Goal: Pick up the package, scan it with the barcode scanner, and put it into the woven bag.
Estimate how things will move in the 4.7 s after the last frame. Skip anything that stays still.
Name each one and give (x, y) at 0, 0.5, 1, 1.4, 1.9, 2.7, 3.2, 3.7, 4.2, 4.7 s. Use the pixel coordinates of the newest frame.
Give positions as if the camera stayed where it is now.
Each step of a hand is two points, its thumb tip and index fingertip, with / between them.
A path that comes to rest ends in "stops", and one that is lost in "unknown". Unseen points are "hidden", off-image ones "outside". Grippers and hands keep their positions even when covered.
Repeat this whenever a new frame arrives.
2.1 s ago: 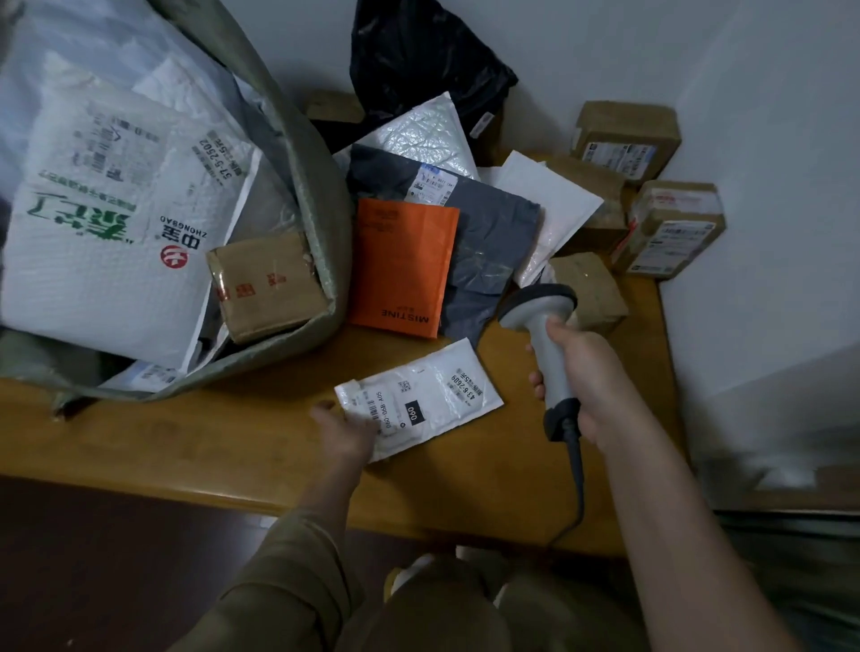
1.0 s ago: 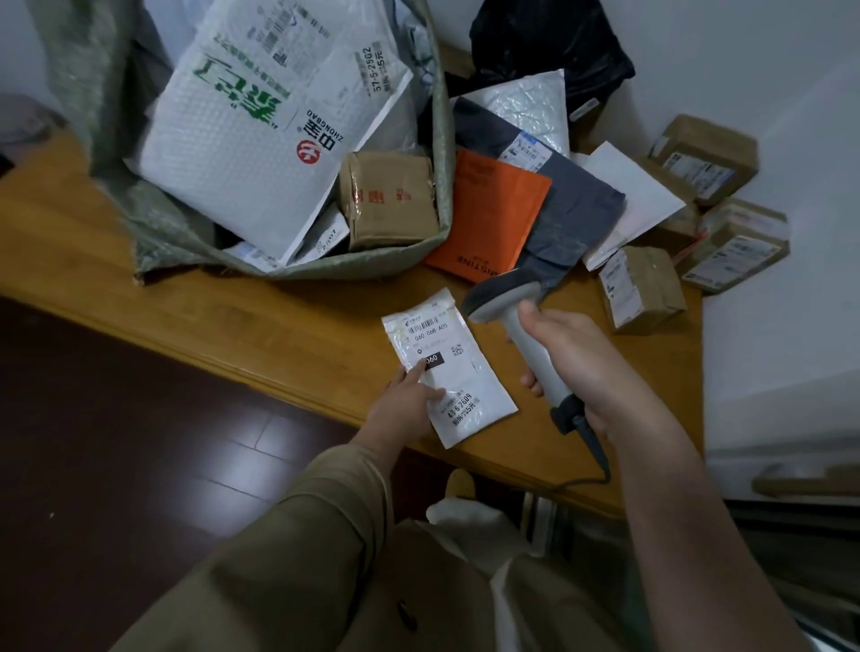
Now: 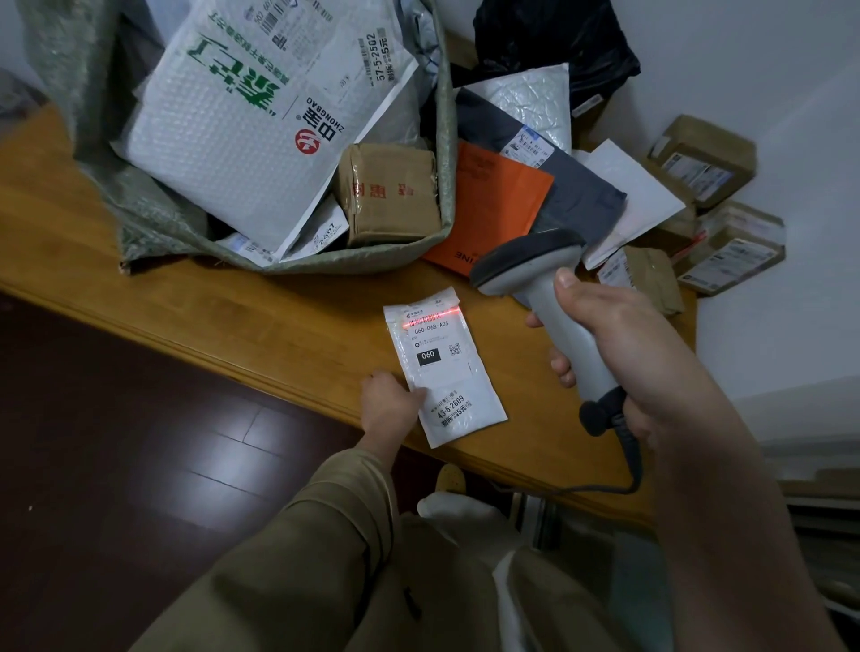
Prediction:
small white mailer: (445, 366) (446, 365) (445, 366) (499, 341) (406, 134) (273, 196) (239, 172) stops
handheld barcode scanner: (562, 320) (574, 322) (606, 311) (686, 256) (649, 182) (606, 192) (635, 203) (656, 221) (729, 251) (690, 256)
left hand: (427, 389)/(400, 387) (419, 385)/(410, 392) (421, 378)/(410, 371) (463, 342)/(458, 329) (381, 174)/(381, 139) (354, 196)/(293, 212) (350, 192)/(322, 192) (414, 193)/(413, 180) (534, 257)/(513, 224) (521, 295)/(516, 273)
right hand: (551, 267)/(527, 314) (567, 266)/(535, 313) (606, 249)/(568, 288) (709, 183)/(652, 227) (676, 108)/(616, 156) (624, 125)/(563, 179) (654, 137)/(591, 186) (676, 160)/(625, 200) (731, 211)/(697, 232) (685, 225)/(664, 240)

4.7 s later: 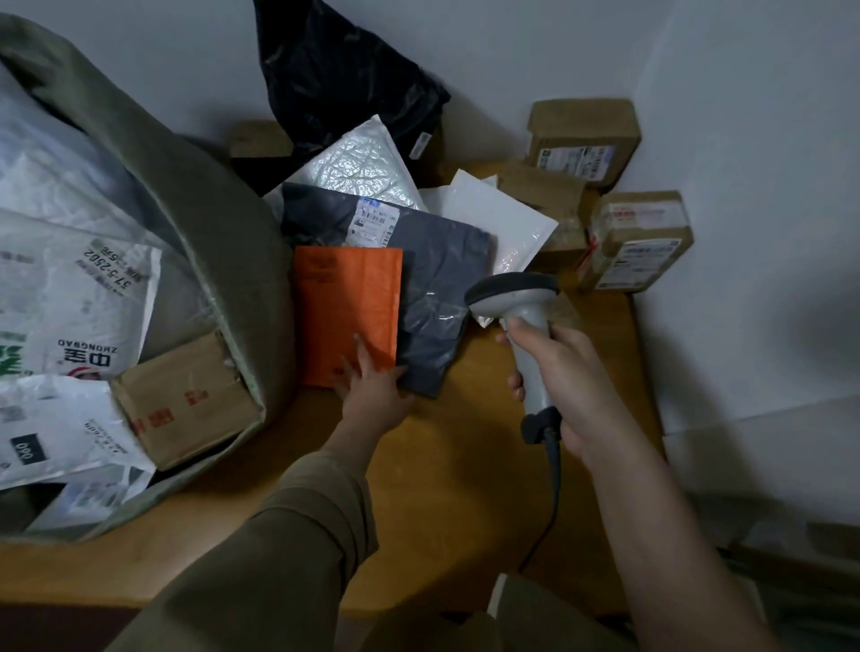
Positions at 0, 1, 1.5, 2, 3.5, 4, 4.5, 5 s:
orange mailer: (347, 315) (379, 303) (385, 438) (400, 463) (391, 409) stops
handheld barcode scanner: (527, 350) (522, 388) (501, 425) (480, 425) (464, 479) (473, 507) (464, 547) (448, 562)
left hand: (414, 392)/(406, 363) (346, 373)/(349, 358) (356, 481)/(324, 473) (412, 491)/(378, 439) (373, 487)/(320, 465) (413, 540)/(406, 471) stops
right hand: (504, 318)/(495, 334) (493, 355)/(486, 370) (471, 395)/(468, 410) (447, 396)/(449, 412) (442, 445)/(431, 456) (438, 472)/(437, 480) (423, 500)/(423, 522) (403, 518)/(406, 532)

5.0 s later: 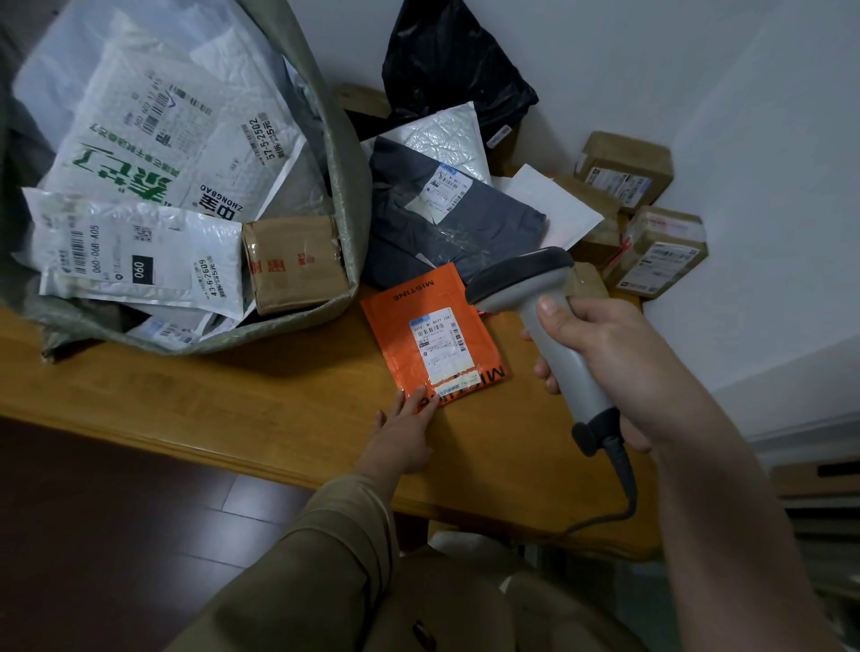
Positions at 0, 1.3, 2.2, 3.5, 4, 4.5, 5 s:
orange mailer: (433, 337) (439, 342) (338, 179) (153, 158) (195, 178) stops
dark gray plastic mailer: (450, 219) (450, 219) (450, 219) (450, 219) (471, 216) (460, 223) (467, 259)
handheld barcode scanner: (554, 340) (580, 332) (513, 260) (540, 279) (595, 258) (600, 276) (597, 279)
left hand: (428, 445)/(435, 389) (416, 385)/(408, 388) (304, 249)/(312, 242) (268, 219)/(258, 197) (467, 272)/(464, 239) (481, 325)/(464, 259) (461, 327)/(465, 327)
right hand: (532, 298)/(519, 326) (563, 293)/(545, 321) (511, 208)/(479, 229) (537, 233)/(513, 248) (598, 223)/(582, 231) (599, 249)/(584, 255) (599, 251)/(580, 259)

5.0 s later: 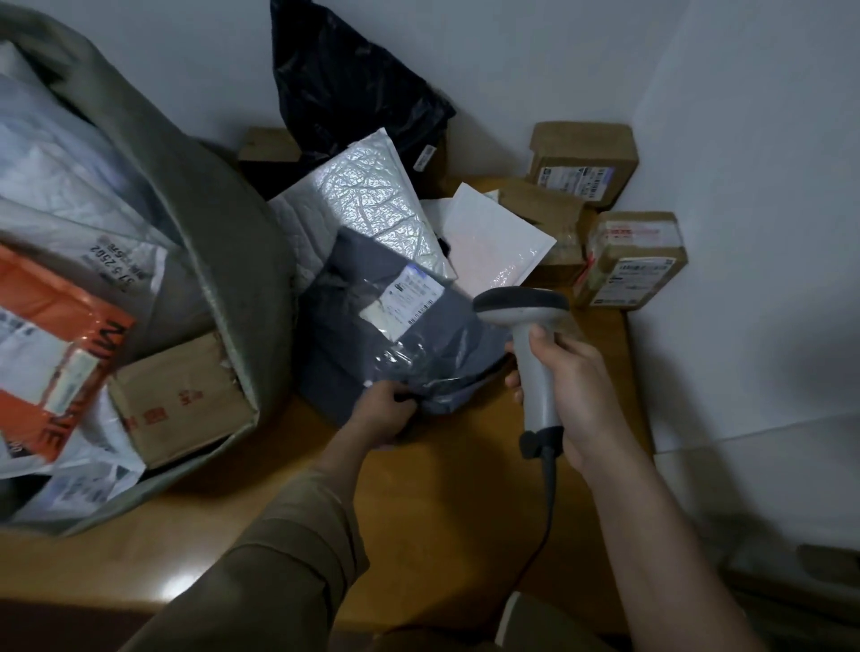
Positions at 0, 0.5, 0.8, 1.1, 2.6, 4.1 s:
dark gray plastic mailer: (396, 329) (435, 450) (432, 467) (423, 514) (419, 507) outside
handheld barcode scanner: (532, 363) (547, 408) (533, 454) (510, 463) (484, 455) (274, 540)
left hand: (409, 402)/(418, 397) (443, 435)/(429, 411) (426, 488)/(389, 445) (446, 531)/(417, 445) (435, 499)/(428, 451) outside
right hand: (528, 327)/(507, 339) (544, 367)/(519, 383) (529, 403)/(502, 434) (499, 414)/(479, 444) (465, 402)/(452, 445) (202, 495)/(214, 482)

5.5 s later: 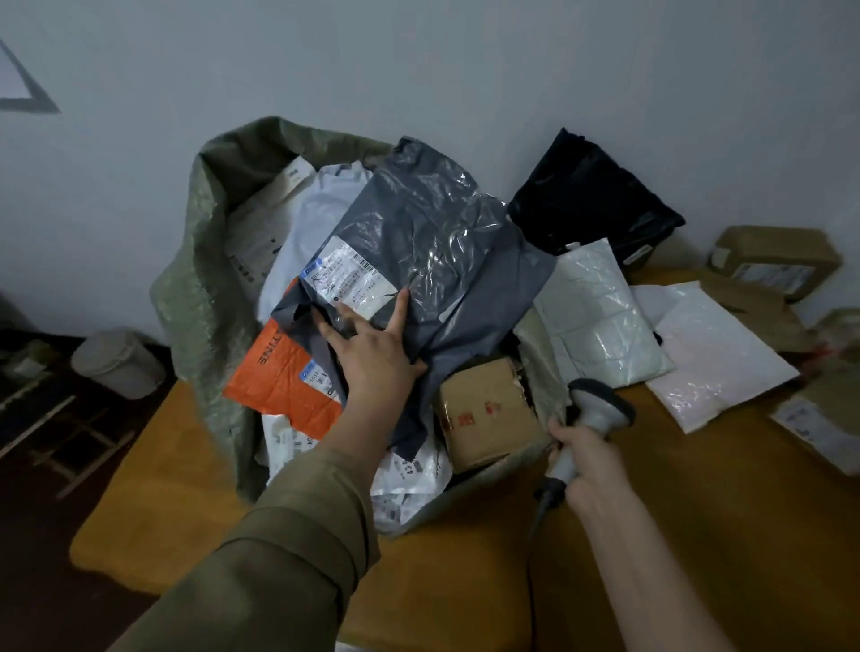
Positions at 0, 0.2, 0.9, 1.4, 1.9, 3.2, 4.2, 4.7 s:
dark gray plastic mailer: (417, 282) (359, 252) (199, 183) (199, 183) (199, 183) (427, 297) (437, 338) (404, 367)
handheld barcode scanner: (580, 433) (654, 361) (572, 289) (585, 137) (605, 149) (584, 287) (680, 319) (657, 434)
green woven bag: (356, 329) (358, 327) (368, 353) (360, 344) (378, 346) (392, 346) (404, 360) (402, 374)
left hand: (427, 352)/(404, 280) (388, 317)/(377, 262) (211, 304)/(170, 323) (77, 183)/(91, 181) (14, 150)/(27, 168) (451, 265)/(498, 197) (467, 331)/(482, 273) (334, 314)/(318, 246)
right hand: (540, 420)/(548, 426) (589, 343)/(622, 324) (513, 294)/(573, 280) (504, 160)/(576, 129) (550, 196)/(576, 174) (563, 308)/(560, 290) (628, 327)/(653, 313) (620, 424)/(636, 434)

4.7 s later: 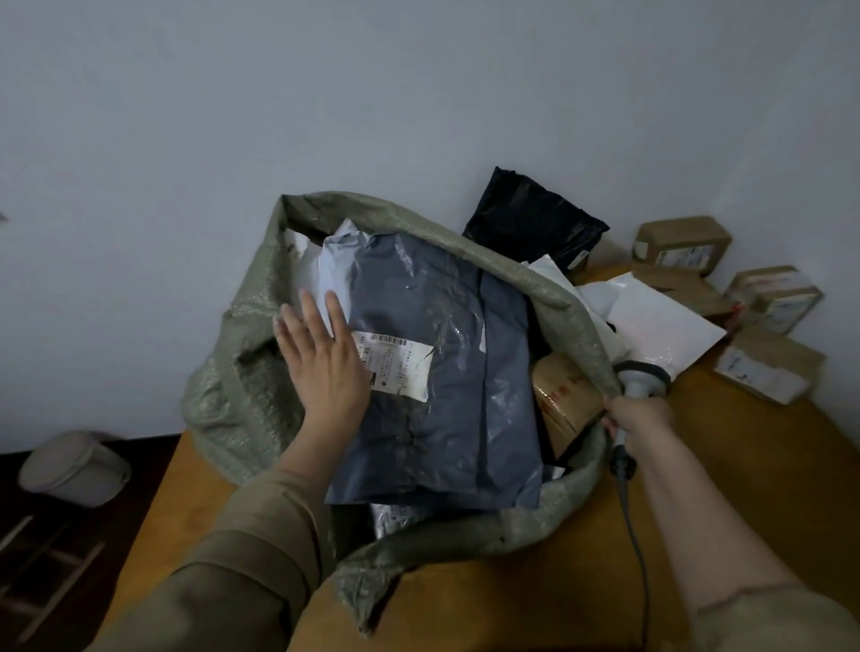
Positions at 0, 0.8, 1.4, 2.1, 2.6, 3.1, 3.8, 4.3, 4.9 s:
dark gray plastic mailer: (437, 376) (216, 281) stops
handheld barcode scanner: (634, 399) (454, 232) (418, 108) (405, 41) (454, 165) (482, 180) (496, 174) (495, 185) (432, 165)
green woven bag: (403, 403) (300, 426) (286, 386) (290, 327) (337, 375) (327, 396) (324, 416) (325, 404) (301, 361)
left hand: (345, 354)/(322, 297) (83, 315)/(106, 309) outside/(15, 306) outside (164, 241)/(137, 234) (257, 347)/(279, 339) (259, 341)/(278, 349) (183, 270)/(133, 255) (54, 195)/(84, 224)
right hand: (604, 398)/(617, 404) (421, 248)/(448, 235) (393, 141)/(410, 104) (387, 71)/(396, 33) (437, 193)/(451, 185) (461, 212)/(469, 206) (478, 203)/(488, 195) (469, 212)/(483, 206) (414, 188)/(412, 181)

